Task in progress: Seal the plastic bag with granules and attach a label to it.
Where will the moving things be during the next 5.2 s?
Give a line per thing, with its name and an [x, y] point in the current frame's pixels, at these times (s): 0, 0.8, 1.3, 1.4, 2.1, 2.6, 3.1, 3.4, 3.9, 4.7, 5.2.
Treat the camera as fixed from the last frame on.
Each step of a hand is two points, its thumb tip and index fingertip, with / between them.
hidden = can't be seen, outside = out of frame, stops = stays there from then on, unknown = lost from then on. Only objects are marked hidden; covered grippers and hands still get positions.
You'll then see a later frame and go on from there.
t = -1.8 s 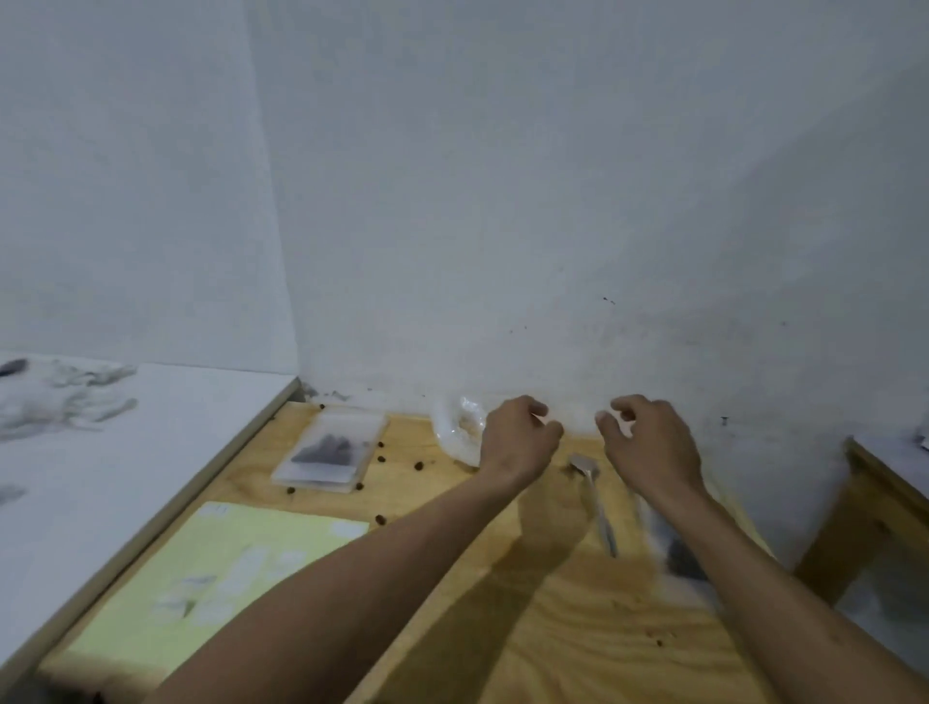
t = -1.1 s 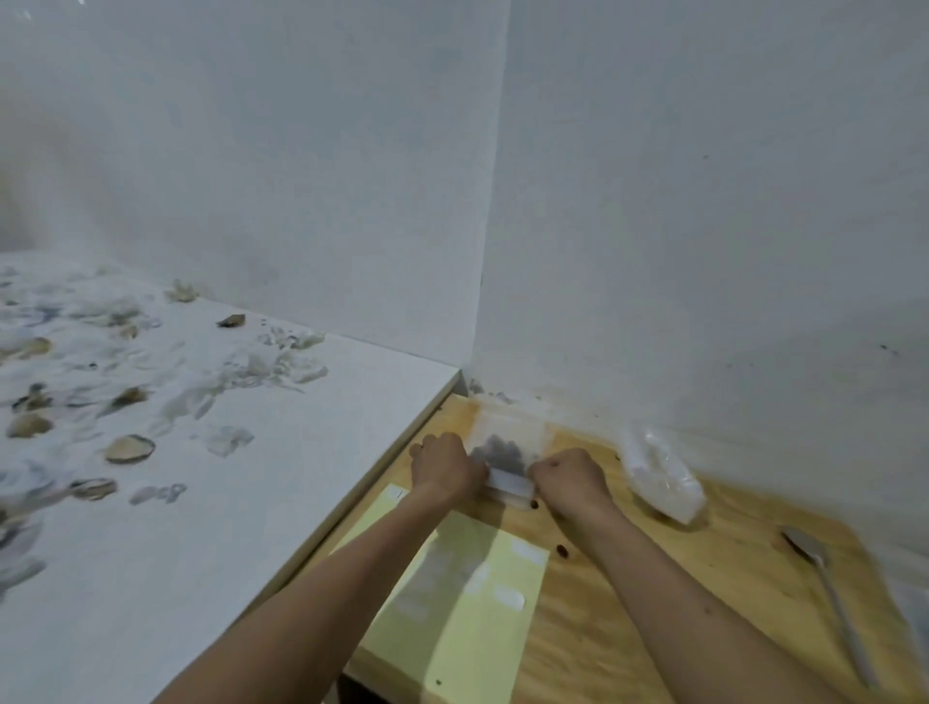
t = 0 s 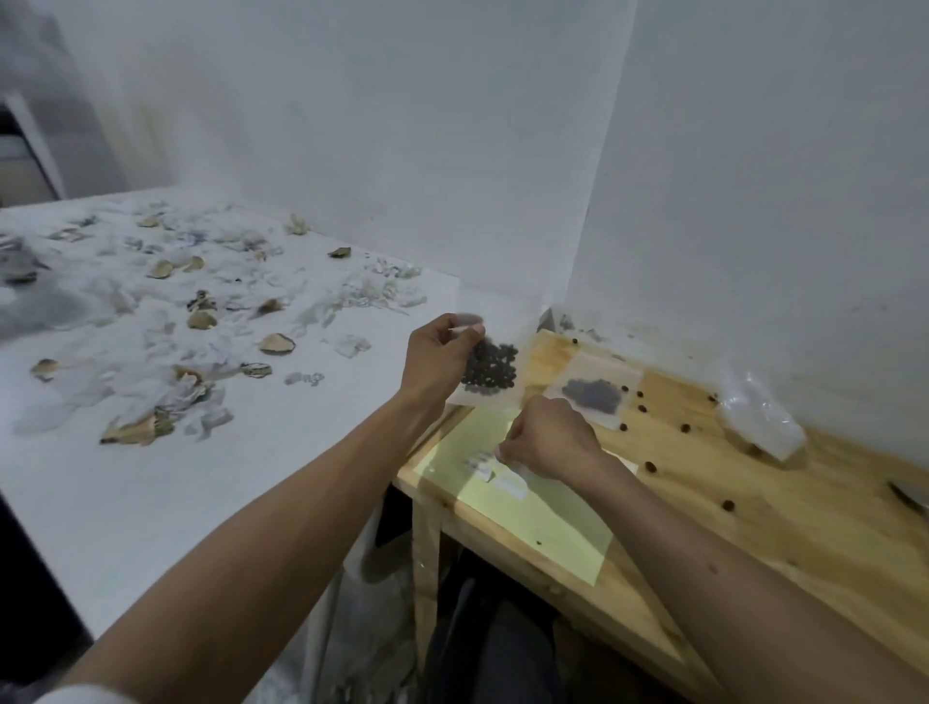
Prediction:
clear pouch of dark granules: [492, 353] [488, 357] [521, 384] [545, 386] [600, 387] [622, 384] [667, 396] [833, 438] outside outside outside
small white label: hidden hidden [531, 351] [549, 346] [614, 342] [642, 334] [698, 347] [873, 395] outside outside outside
left hand: [479, 329]/[482, 327] [476, 335]/[479, 334] [513, 344]/[524, 337] [540, 345]/[545, 343] [624, 341]/[619, 353] [633, 334]/[628, 352] [678, 347]/[673, 366] [833, 402]/[791, 374] outside outside [648, 350]/[639, 354]
right hand: [508, 452]/[518, 455] [487, 465]/[507, 473] [546, 362]/[551, 360] [565, 345]/[568, 346] [626, 339]/[631, 342] [648, 335]/[650, 345] [721, 354]/[710, 380] [902, 431]/[920, 413] outside outside [722, 368]/[710, 362]

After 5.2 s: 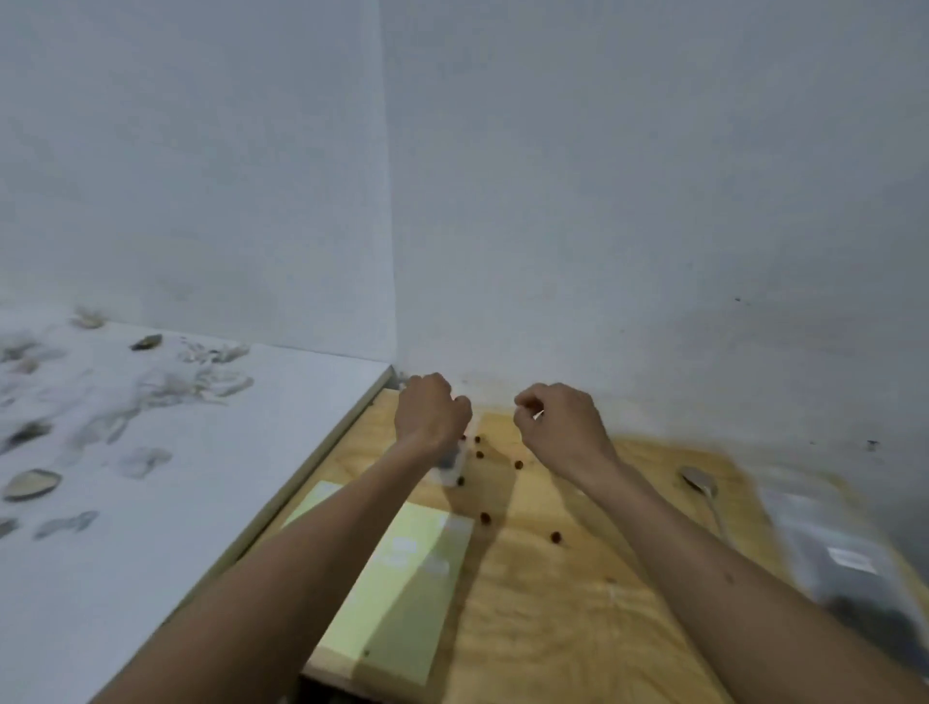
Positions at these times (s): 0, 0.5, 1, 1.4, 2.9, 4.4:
clear pouch of dark granules: [449, 460] [441, 444] [421, 409] [324, 430] [432, 430] [798, 525]
small white label: hidden hidden hidden hidden [428, 385] [794, 472]
left hand: [460, 402]/[454, 406] [428, 437]/[408, 425] [397, 390]/[392, 392] [303, 408]/[299, 409] [419, 376]/[429, 385] [754, 506]/[712, 464]
right hand: [520, 408]/[514, 403] [486, 432]/[472, 430] [461, 376]/[464, 366] [348, 526]/[369, 524] [438, 378]/[438, 375] [830, 501]/[839, 478]

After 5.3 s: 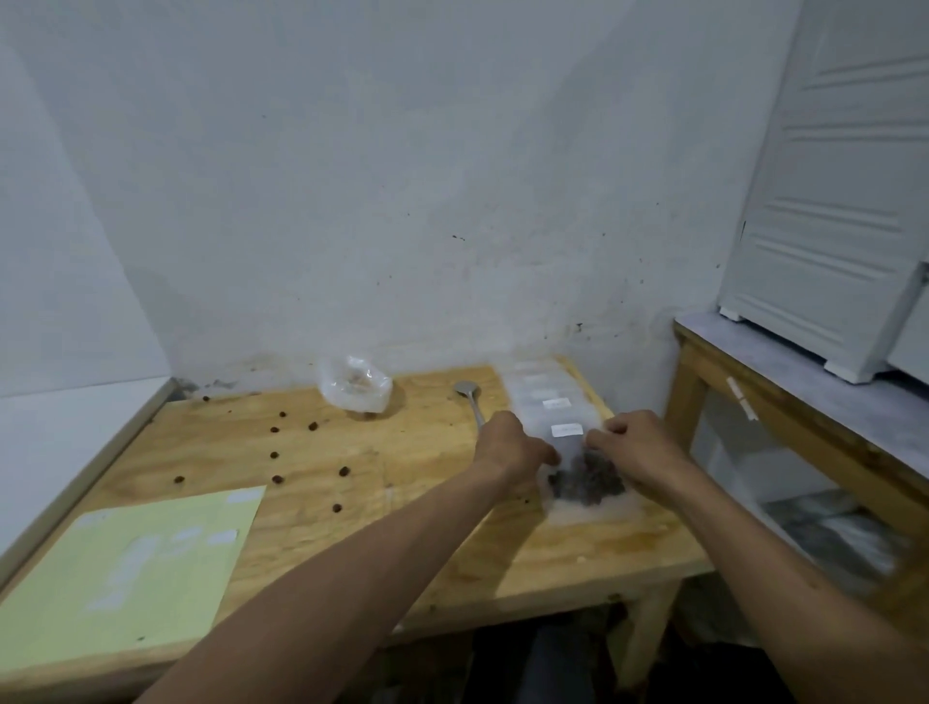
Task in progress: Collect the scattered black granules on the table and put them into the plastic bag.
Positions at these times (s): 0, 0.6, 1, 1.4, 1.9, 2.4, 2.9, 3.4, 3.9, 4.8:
clear pouch of dark granules: [579, 462] [580, 443] stops
left hand: [558, 458]/[526, 448] [295, 388]/[270, 381] [191, 497]/[121, 474] [193, 500]/[122, 469] [195, 504]/[126, 472] [191, 503]/[122, 472] [195, 502]/[122, 470] [258, 459]/[212, 429] stops
right hand: [588, 434]/[614, 449] [387, 370]/[397, 358] [220, 415]/[224, 417] [197, 399]/[209, 395] [199, 394]/[208, 403] [144, 480]/[162, 472] [230, 404]/[210, 414] [271, 409]/[280, 408] [276, 390]/[276, 408] [298, 403]/[312, 417]

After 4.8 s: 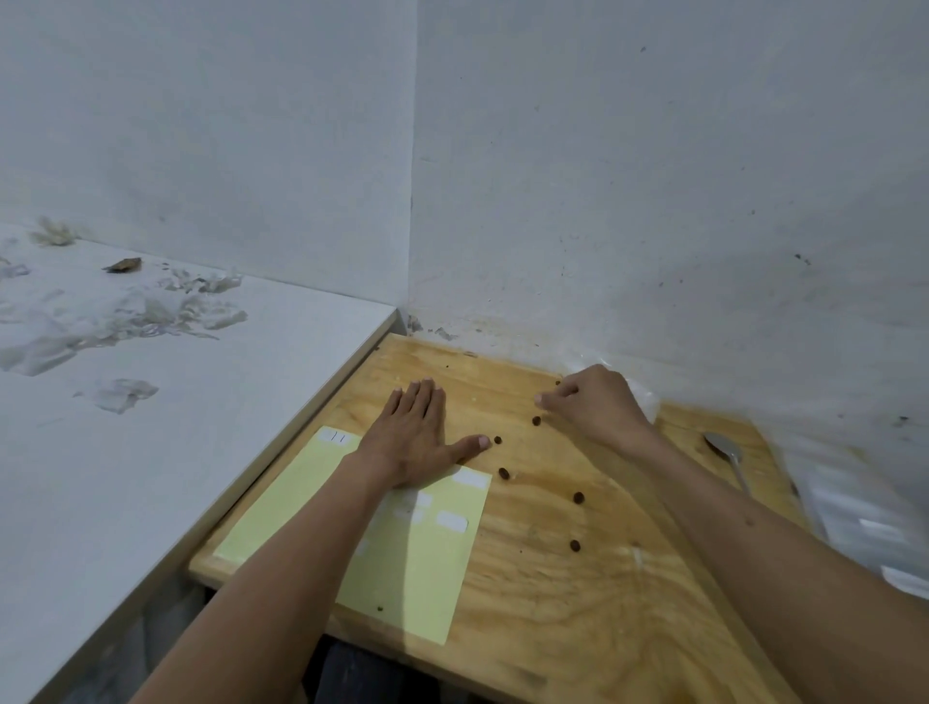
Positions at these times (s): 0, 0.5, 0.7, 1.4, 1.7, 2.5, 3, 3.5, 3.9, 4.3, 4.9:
loose black granules: [504, 473] [504, 473] [504, 473] [504, 473] [504, 473] [552, 439] hidden hidden hidden hidden hidden
left hand: [484, 439]/[436, 383] [485, 438]/[436, 384] [483, 438]/[436, 383] [484, 437]/[436, 383] [485, 438]/[436, 382] [487, 445]/[439, 385] [487, 445]/[438, 384] [532, 451]/[507, 394] [553, 458]/[533, 413] stops
right hand: [538, 394]/[546, 414] [577, 401]/[572, 393] [577, 375]/[571, 394] [559, 383]/[565, 396] [548, 387]/[556, 388] [540, 427]/[538, 430] [493, 467]/[499, 464] [611, 435]/[608, 459] [572, 502]/[577, 498] [591, 482]/[603, 519] [599, 490]/[621, 515]

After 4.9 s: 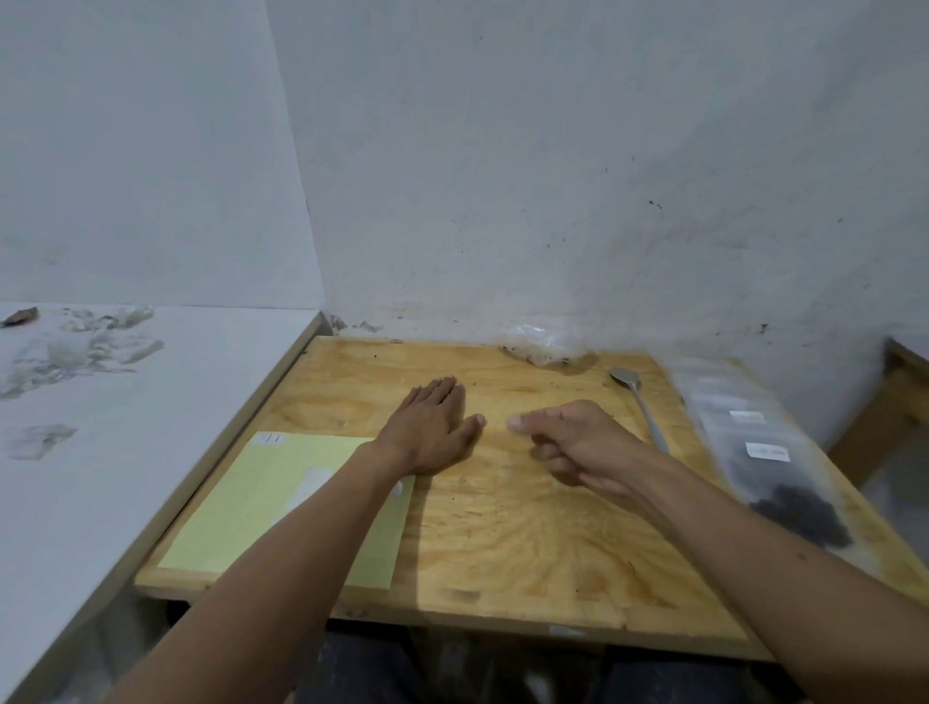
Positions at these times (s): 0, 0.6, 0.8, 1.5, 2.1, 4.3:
crumpled clear plastic bag: [544, 345] [560, 326] [568, 296] outside [725, 369] outside
loose black granules: hidden [639, 399] [706, 422] outside hidden hidden
left hand: [479, 416]/[458, 383] [542, 328]/[534, 309] [545, 307]/[537, 287] outside [691, 368]/[681, 340] outside
right hand: [508, 427]/[528, 443] [611, 396]/[608, 397] [650, 397]/[641, 393] outside [706, 478]/[723, 492] outside

